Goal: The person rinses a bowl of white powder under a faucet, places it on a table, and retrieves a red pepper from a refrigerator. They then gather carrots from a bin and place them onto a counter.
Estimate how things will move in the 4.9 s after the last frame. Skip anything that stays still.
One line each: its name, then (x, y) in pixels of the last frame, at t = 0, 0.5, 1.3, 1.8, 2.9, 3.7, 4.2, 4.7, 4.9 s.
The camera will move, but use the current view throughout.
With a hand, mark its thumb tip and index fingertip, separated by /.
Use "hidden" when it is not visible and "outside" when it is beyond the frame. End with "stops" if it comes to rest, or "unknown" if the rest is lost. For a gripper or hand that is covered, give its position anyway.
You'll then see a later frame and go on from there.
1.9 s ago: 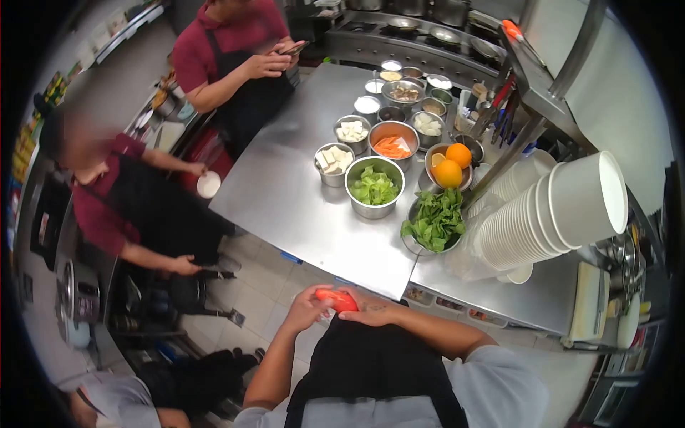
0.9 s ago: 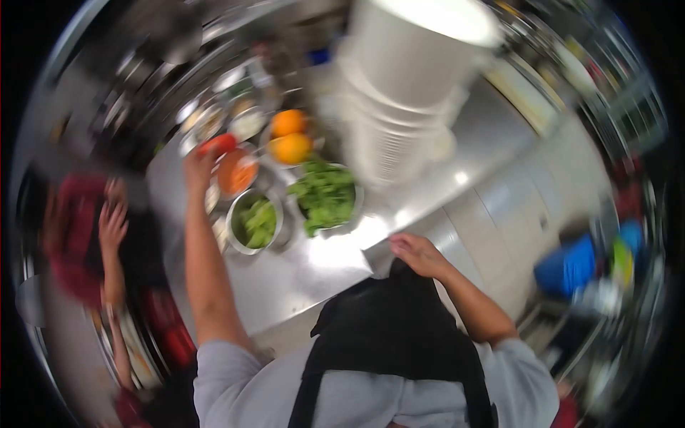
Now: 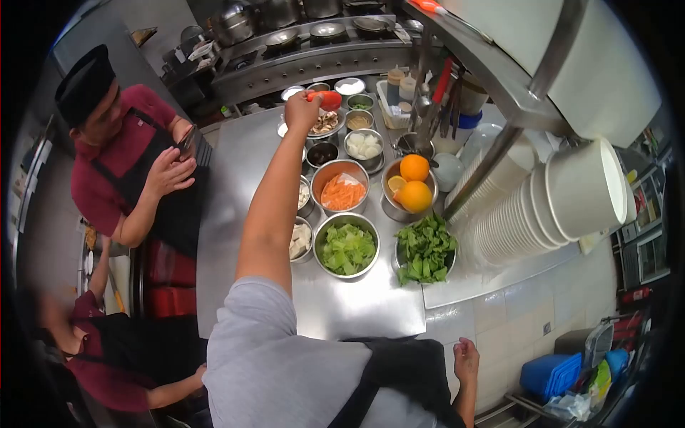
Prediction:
red bell pepper: (326, 101) (339, 94) (344, 104) (343, 96) (375, 177) hidden hidden hidden hidden
left hand: (321, 91)/(312, 89) (334, 89)/(331, 82) (338, 93)/(334, 89) (341, 85)/(334, 82) (372, 162)/(369, 158) (354, 142)/(346, 135) (590, 308)/(579, 303) (630, 288)/(624, 288) (632, 263)/(626, 264)
right hand: (458, 344)/(461, 338) (450, 352)/(454, 347) (447, 351)/(453, 346) (446, 350)/(453, 344) (441, 349)/(445, 344) (454, 355)/(458, 352) (495, 356)/(497, 353) (541, 355)/(542, 353) (554, 349)/(553, 348)

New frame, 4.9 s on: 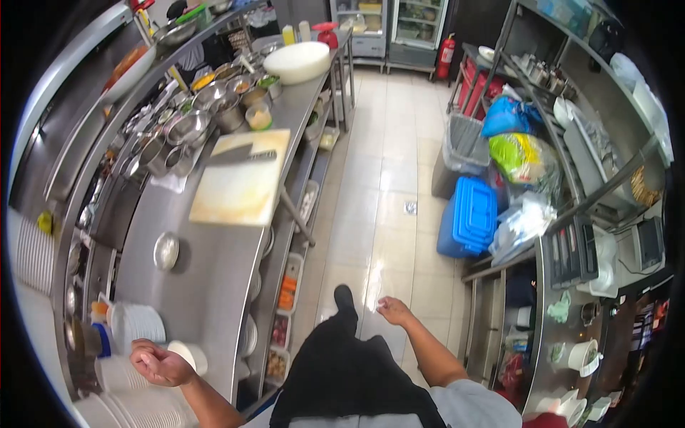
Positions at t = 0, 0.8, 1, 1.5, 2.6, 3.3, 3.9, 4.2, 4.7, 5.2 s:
bunch of whole carrots: (288, 292) (288, 292) (288, 292) (288, 292) (288, 292) (288, 292) (284, 290) (281, 282) (294, 280) (347, 290)
left hand: (143, 349)/(152, 350) (326, 108)/(321, 113) (346, 143)/(333, 147) (368, 186)/(358, 200) (402, 284)/(403, 285) (353, 287)/(355, 285) (349, 288)/(350, 285) (349, 287)/(349, 285) (336, 288)/(337, 287) (341, 293)/(340, 294)
right hand: (378, 307)/(380, 300) (413, 208)/(416, 209) (412, 172)/(413, 174) (390, 148)/(398, 148) (350, 230)/(350, 217) (290, 288)/(290, 284) (283, 288)/(285, 286) (287, 288)/(288, 286) (297, 278)/(300, 280) (298, 296)/(304, 294)

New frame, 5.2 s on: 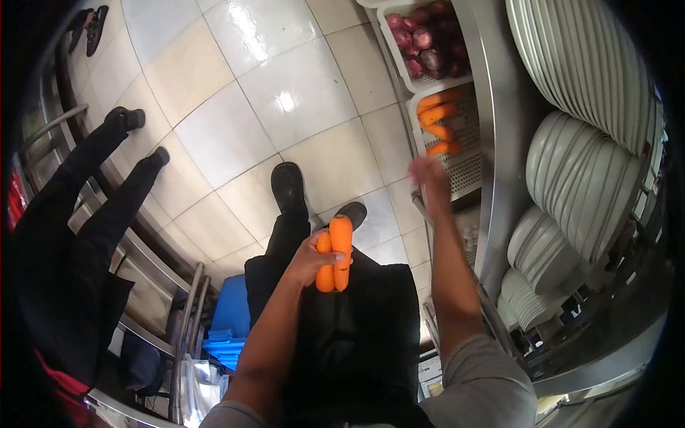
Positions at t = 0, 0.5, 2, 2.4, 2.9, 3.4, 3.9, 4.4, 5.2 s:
bunch of whole carrots: (335, 255) (326, 251) (325, 231) (328, 226) (314, 236) (313, 238) (308, 237) (310, 236) (253, 372)
left hand: (343, 254)/(342, 232) (336, 253)/(335, 231) (330, 229)/(331, 209) (318, 226)/(330, 198) (292, 238)/(332, 212) (289, 238)/(329, 212) (281, 240)/(324, 215) (282, 237)/(323, 214) (169, 364)/(268, 308)
right hand: (422, 159)/(411, 165) (429, 112)/(429, 114) (450, 144)/(440, 144) (333, 273)/(340, 244) (432, 104)/(428, 109) (444, 120)/(437, 123) (433, 133)/(433, 142) (435, 136)/(431, 141) (286, 410)/(322, 398)

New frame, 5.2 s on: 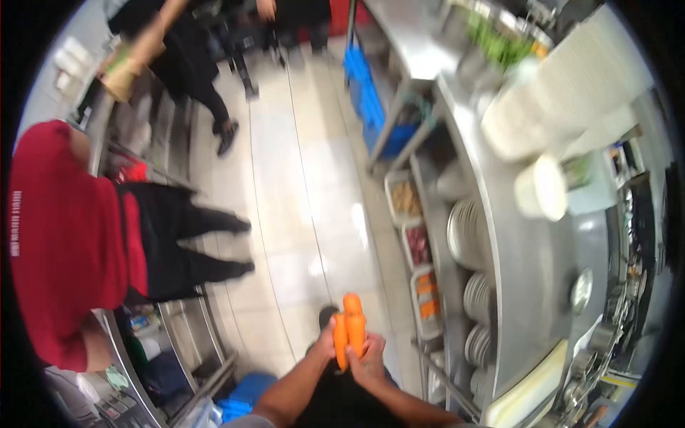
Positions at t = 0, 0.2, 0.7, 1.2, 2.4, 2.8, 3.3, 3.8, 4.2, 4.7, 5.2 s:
bunch of whole carrots: (349, 330) (336, 331) (375, 180) (332, 24) outside outside outside outside outside outside outside
left hand: (329, 315)/(358, 314) (311, 306)/(351, 304) (356, 138)/(378, 154) (324, 4)/(341, 19) outside outside outside outside outside outside outside
right hand: (354, 346)/(368, 341) (339, 351)/(364, 334) (372, 182)/(397, 147) (318, 18)/(348, 12) outside outside outside outside outside outside outside

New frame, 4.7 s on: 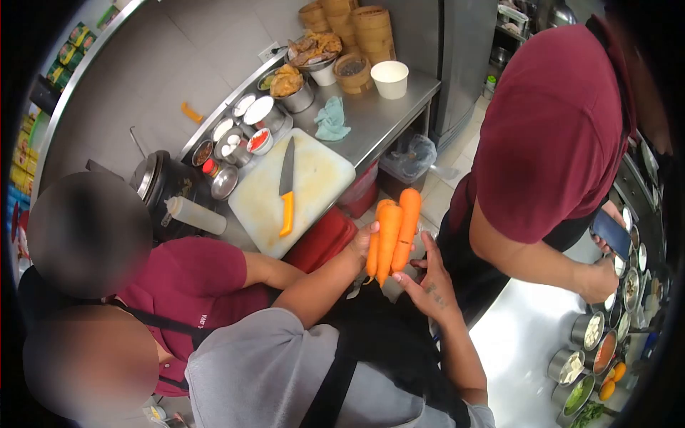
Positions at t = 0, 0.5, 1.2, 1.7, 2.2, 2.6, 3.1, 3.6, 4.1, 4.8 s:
bunch of whole carrots: (393, 235) (401, 180) (326, 113) (295, 133) (304, 117) (323, 123) (339, 128) (339, 133) (349, 126) (354, 110)
bamboo steamer basket: (352, 68) (352, 68) (350, 67) (350, 74) outside (364, 6) stops
bamboo steamer basket: (355, 85) (355, 85) (355, 85) (355, 85) (355, 85) (355, 85) (354, 87) (339, 63) outside outside
white paper bowl: (390, 79) (390, 79) (390, 79) (390, 79) (390, 79) (390, 79) (390, 79) (390, 79) (390, 79) (381, 64)
left hand: (375, 219)/(410, 220) (395, 166)/(410, 166) (306, 92)/(331, 90) (272, 116)/(294, 108) (287, 101)/(304, 95) (307, 105)/(318, 104) (321, 108)/(331, 106) (322, 115)/(335, 113) (333, 104)/(346, 106) (349, 87)/(343, 96)
right hand: (396, 276)/(427, 232) (391, 182)/(420, 152) (348, 71)/(348, 59) (344, 76)/(342, 73) outside (367, 5)/outside (351, 92)/(348, 87) (356, 45)/(346, 40) outside (394, 67)/(383, 64)

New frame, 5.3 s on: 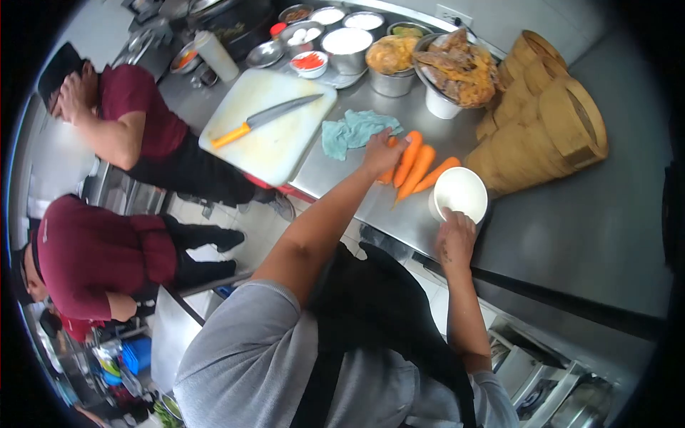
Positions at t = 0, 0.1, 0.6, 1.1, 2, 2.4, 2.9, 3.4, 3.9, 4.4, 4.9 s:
black-handled peeler: hidden hidden hidden hidden hidden hidden hidden outside outside outside (385, 419)
left hand: (409, 143)/(384, 127) (388, 147)/(372, 137) (290, 227)/(285, 221) (282, 376)/(276, 370) outside outside outside (438, 394)/(439, 390) (423, 403)/(426, 398) (412, 420)/(413, 416) outside
right hand: (444, 226)/(444, 208) (436, 224)/(442, 206) (315, 261)/(313, 255) (315, 308)/(313, 306) outside outside outside outside outside outside (406, 408)/(398, 407)

